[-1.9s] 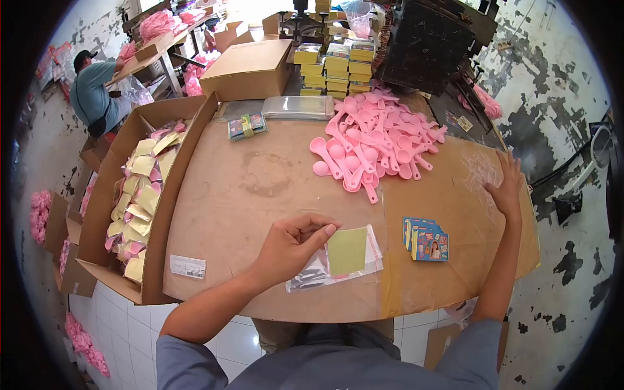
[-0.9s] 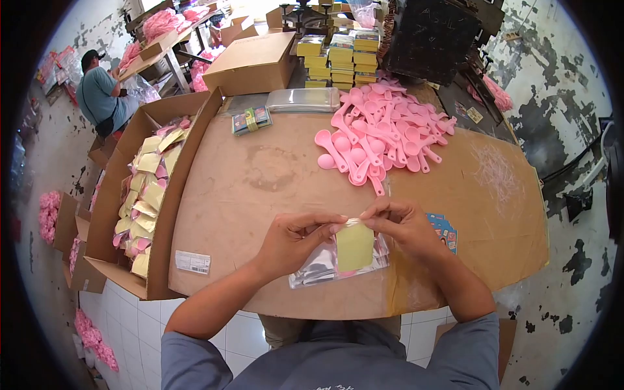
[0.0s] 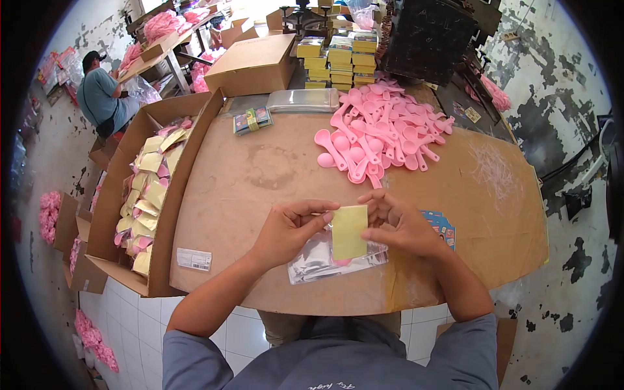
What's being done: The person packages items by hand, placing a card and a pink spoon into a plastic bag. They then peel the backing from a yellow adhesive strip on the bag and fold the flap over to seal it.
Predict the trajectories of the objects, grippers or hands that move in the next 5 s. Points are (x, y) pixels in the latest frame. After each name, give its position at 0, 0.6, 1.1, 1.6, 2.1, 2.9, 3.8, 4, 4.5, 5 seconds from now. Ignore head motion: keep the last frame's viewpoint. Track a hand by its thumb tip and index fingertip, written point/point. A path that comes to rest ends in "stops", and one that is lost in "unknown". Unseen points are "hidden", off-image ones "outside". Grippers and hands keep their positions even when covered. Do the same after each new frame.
clear packet with yellow-backed card and pink spoon: (349, 234) (171, 121) hidden hidden hidden hidden hidden hidden hidden hidden
clear plastic bag: hidden (332, 247) (339, 243) (340, 242) (332, 238) (333, 241) (325, 238) (327, 238) (330, 248) (326, 263)
blue picture card with yellow back: (436, 240) (436, 240) (439, 240) (384, 252) (377, 230) (361, 229) (324, 237) (325, 236) (329, 249) (325, 272)
pink plastic spoon: hidden hidden hidden hidden hidden hidden (400, 148) (371, 193) (365, 212) (323, 267)
left hand: (329, 217)/(335, 209) (181, 149)/(196, 132) (336, 237)/(333, 224) (334, 230)/(331, 225) (336, 225)/(335, 200) (339, 231)/(338, 200) (331, 221)/(332, 200) (333, 221)/(335, 199) (338, 231)/(341, 217) (342, 244)/(354, 230)
right hand: (364, 229)/(358, 209) (429, 206)/(425, 186) (439, 226)/(442, 218) (388, 242)/(384, 237) (376, 222)/(372, 214) (376, 227)/(371, 216) (395, 149)/(396, 140) (407, 176)/(400, 167) (390, 188)/(386, 183) (363, 235)/(358, 229)

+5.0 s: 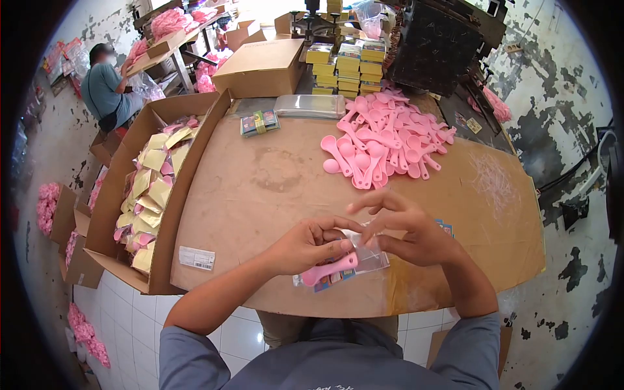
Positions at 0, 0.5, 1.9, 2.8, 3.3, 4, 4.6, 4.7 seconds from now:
clear plastic bag: (333, 264) (347, 247) (350, 250) (359, 248) (359, 245) (202, 119) hidden hidden
blue picture card with yellow back: (331, 273) (354, 250) (350, 253) (359, 250) (359, 246) (197, 121) hidden hidden
pink plastic spoon: (329, 269) hidden hidden hidden hidden (219, 108) hidden hidden
blue picture card with yellow back: (436, 244) (436, 244) (436, 244) (436, 244) (436, 244) (436, 244) (439, 242) (433, 229)
left hand: (348, 247)/(360, 234) (349, 242)/(358, 211) (341, 222)/(345, 201) (338, 229)/(348, 222) (339, 227)/(346, 218) (221, 159)/(229, 137) (339, 240)/(339, 226) (340, 237)/(339, 229)
right hand: (371, 237)/(366, 232) (371, 219)/(373, 204) (456, 191)/(456, 175) (378, 222)/(371, 218) (376, 229)/(370, 214) (420, 211)/(417, 190) (439, 227)/(440, 220) (437, 228)/(438, 221)

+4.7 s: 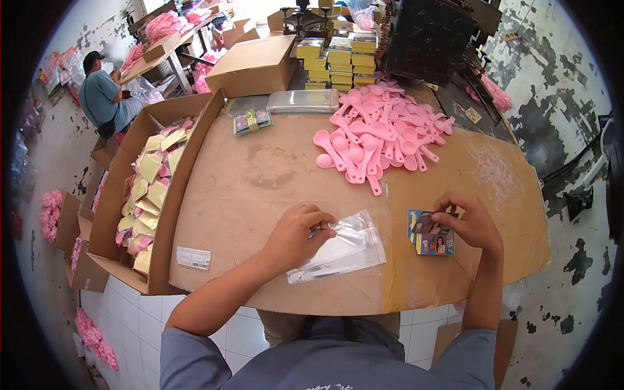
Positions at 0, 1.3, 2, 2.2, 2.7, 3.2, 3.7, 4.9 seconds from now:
clear plastic bag: (337, 241) (334, 224) (337, 239) (338, 242) (345, 226) (333, 232) (331, 230) (332, 240)
blue picture card with yellow back: (429, 223) (380, 222) (376, 223) (372, 228) (359, 212) (333, 231) (330, 228) hidden
pink plastic spoon: hidden hidden hidden hidden hidden (423, 143) (381, 203) (352, 230)
left hand: (334, 233)/(332, 226) (337, 217)/(341, 203) (346, 234)/(353, 212) (347, 237)/(355, 214) (345, 223)/(347, 198) (338, 217)/(344, 204) (337, 211)/(341, 199) (337, 242)/(354, 213)
right hand: (434, 222)/(435, 215) (380, 218)/(379, 210) (373, 217)/(374, 208) (367, 222)/(368, 213) (385, 199)/(384, 193) (423, 146)/(420, 133) (404, 196)/(396, 187) (371, 210)/(367, 203)

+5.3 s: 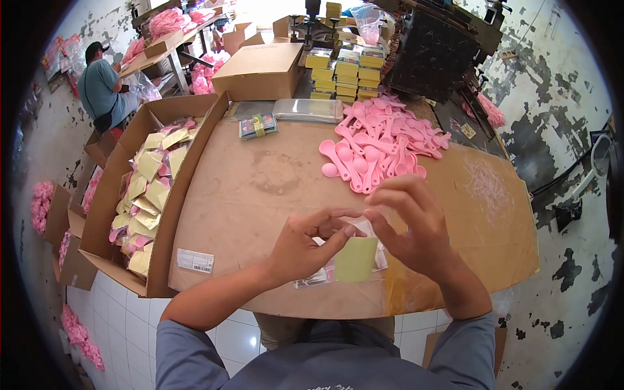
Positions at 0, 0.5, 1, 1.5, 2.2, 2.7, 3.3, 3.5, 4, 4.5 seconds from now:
clear plastic bag: (355, 255) (349, 260) (355, 250) (354, 243) (360, 237) (363, 243) (362, 239) (361, 224) (164, 122) hidden
blue picture card with yellow back: (355, 259) (349, 264) (355, 252) (354, 244) (360, 237) (363, 243) (362, 237) (361, 221) (159, 125) hidden
pink plastic spoon: hidden hidden hidden hidden hidden (349, 264) (354, 265) (355, 250) (176, 113) hidden
left hand: (352, 234)/(358, 212) (350, 238)/(357, 217) (345, 223)/(353, 206) (342, 216)/(344, 196) (345, 219)/(352, 213) (340, 221)/(352, 215) (345, 220)/(351, 211) (348, 213)/(351, 196) (192, 141)/(214, 117) (344, 236)/(342, 221)
right hand: (371, 215)/(372, 201) (379, 206)/(379, 194) (496, 198)/(503, 178) (365, 243)/(360, 214) (373, 222)/(368, 214) (386, 222)/(378, 215) (378, 226)/(373, 209) (376, 233)/(369, 213) (434, 217)/(434, 198) (435, 236)/(436, 226)

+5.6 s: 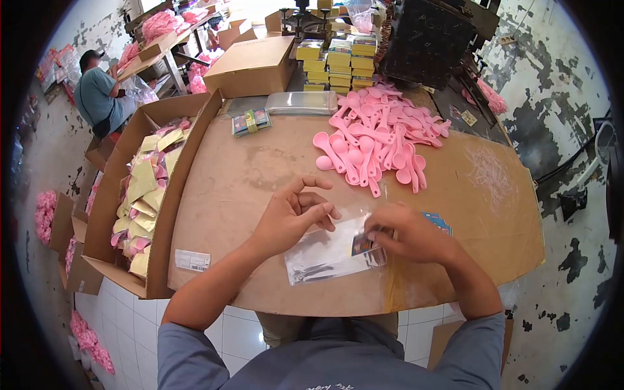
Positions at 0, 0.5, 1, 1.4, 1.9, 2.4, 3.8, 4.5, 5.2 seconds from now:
clear plastic bag: (330, 237) (331, 245) (334, 234) (337, 222) (336, 226) (331, 244) (344, 246) (341, 245) (329, 237)
blue picture card with yellow back: (367, 242) (360, 231) (338, 226) (339, 217) (339, 221) (330, 243) (345, 249) (341, 247) (326, 243)
pink plastic spoon: (420, 171) (420, 171) (420, 171) (422, 167) (384, 201) (371, 219) (329, 265) hidden hidden
left hand: (329, 209)/(328, 188) (345, 232)/(347, 197) (339, 226)/(342, 199) (336, 214)/(340, 202) (339, 217)/(344, 206) (343, 228)/(349, 215) (342, 228)/(353, 211) (343, 232)/(348, 194) (329, 206)/(329, 170)
right hand: (374, 240)/(367, 227) (368, 224)/(362, 211) (363, 231)/(355, 217) (428, 172)/(426, 162) (406, 199)/(396, 194) (394, 215)/(382, 204) (368, 214)/(368, 203) (367, 198)/(363, 188) (510, 189)/(513, 171)

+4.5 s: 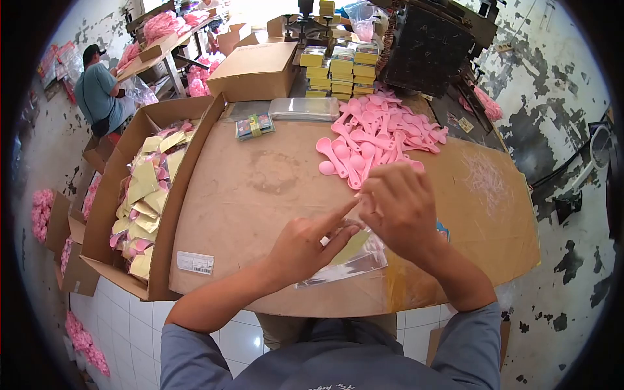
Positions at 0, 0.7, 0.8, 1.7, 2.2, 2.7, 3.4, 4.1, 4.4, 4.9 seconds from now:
clear plastic bag: (346, 246) (336, 238) (336, 234) (356, 231) (360, 236) (357, 230) (171, 116) hidden hidden hidden
blue picture card with yellow back: (348, 247) (335, 243) (336, 237) (356, 231) (360, 235) (357, 228) (165, 119) hidden hidden hidden
pink plastic spoon: hidden hidden hidden (350, 251) (358, 260) (356, 254) (187, 105) hidden hidden hidden
left hand: (348, 233)/(354, 197) (336, 209)/(336, 174) (337, 206)/(336, 175) (340, 213)/(345, 206) (334, 213)/(345, 206) (339, 215)/(343, 201) (182, 133)/(195, 121) (346, 241)/(341, 220) (340, 233)/(336, 224) (338, 221)/(339, 196)
right hand: (372, 201)/(369, 191) (506, 193)/(508, 176) (498, 189)/(501, 171) (373, 213)/(367, 204) (386, 213)/(375, 210) (374, 225)/(368, 206) (435, 211)/(429, 211) (501, 192)/(500, 176) (533, 194)/(532, 179) (469, 209)/(468, 198)

